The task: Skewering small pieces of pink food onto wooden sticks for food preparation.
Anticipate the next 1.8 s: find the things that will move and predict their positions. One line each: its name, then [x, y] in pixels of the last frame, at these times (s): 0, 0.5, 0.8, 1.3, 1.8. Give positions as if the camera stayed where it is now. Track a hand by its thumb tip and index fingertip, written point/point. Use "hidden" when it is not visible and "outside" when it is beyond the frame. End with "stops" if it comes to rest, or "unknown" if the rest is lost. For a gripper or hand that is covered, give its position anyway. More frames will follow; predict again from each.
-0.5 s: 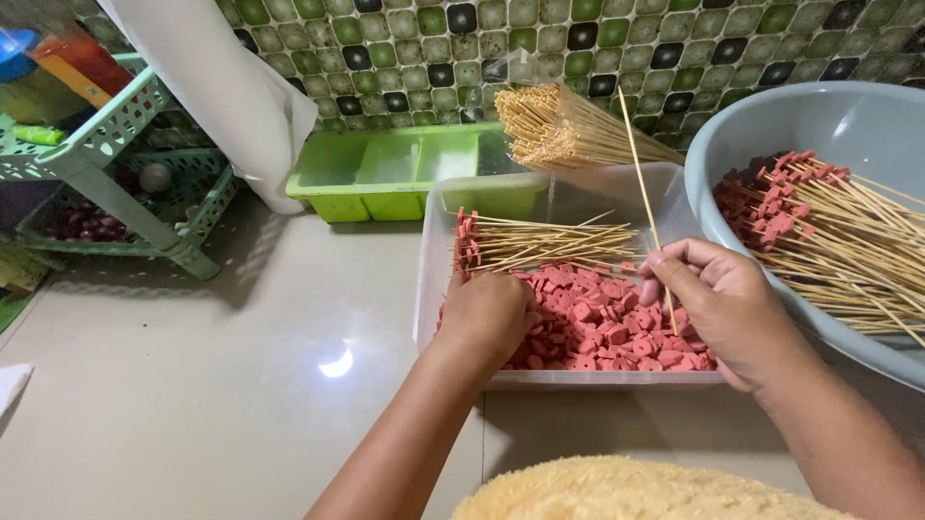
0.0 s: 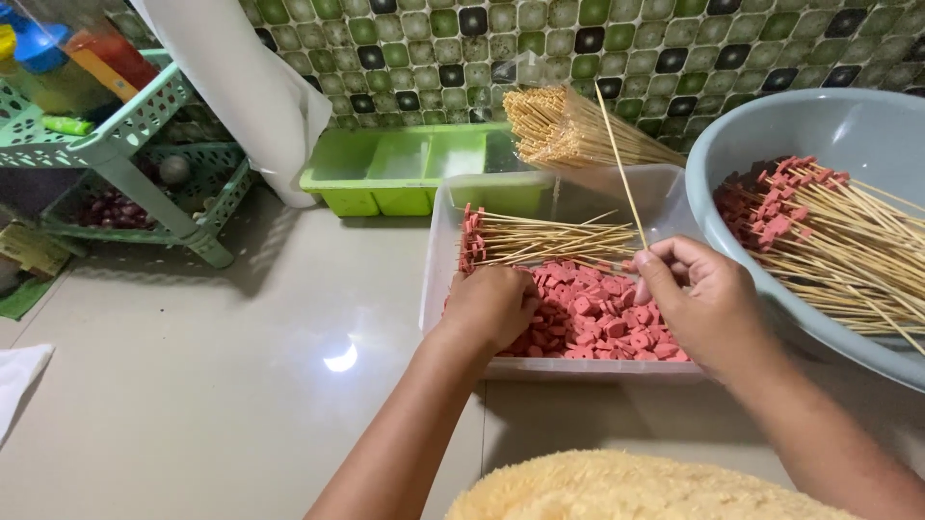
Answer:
thin wooden skewer: [629, 192] [622, 191] [624, 217] [620, 266] [573, 305]
left hand: [525, 302]/[521, 305] [529, 288]/[525, 288] [531, 271]/[526, 275] [535, 291]/[530, 290] [526, 305]/[518, 302]
right hand: [643, 266]/[631, 272] [650, 272]/[634, 289] [661, 304]/[641, 322] [671, 333]/[653, 342] [658, 343]/[645, 345]

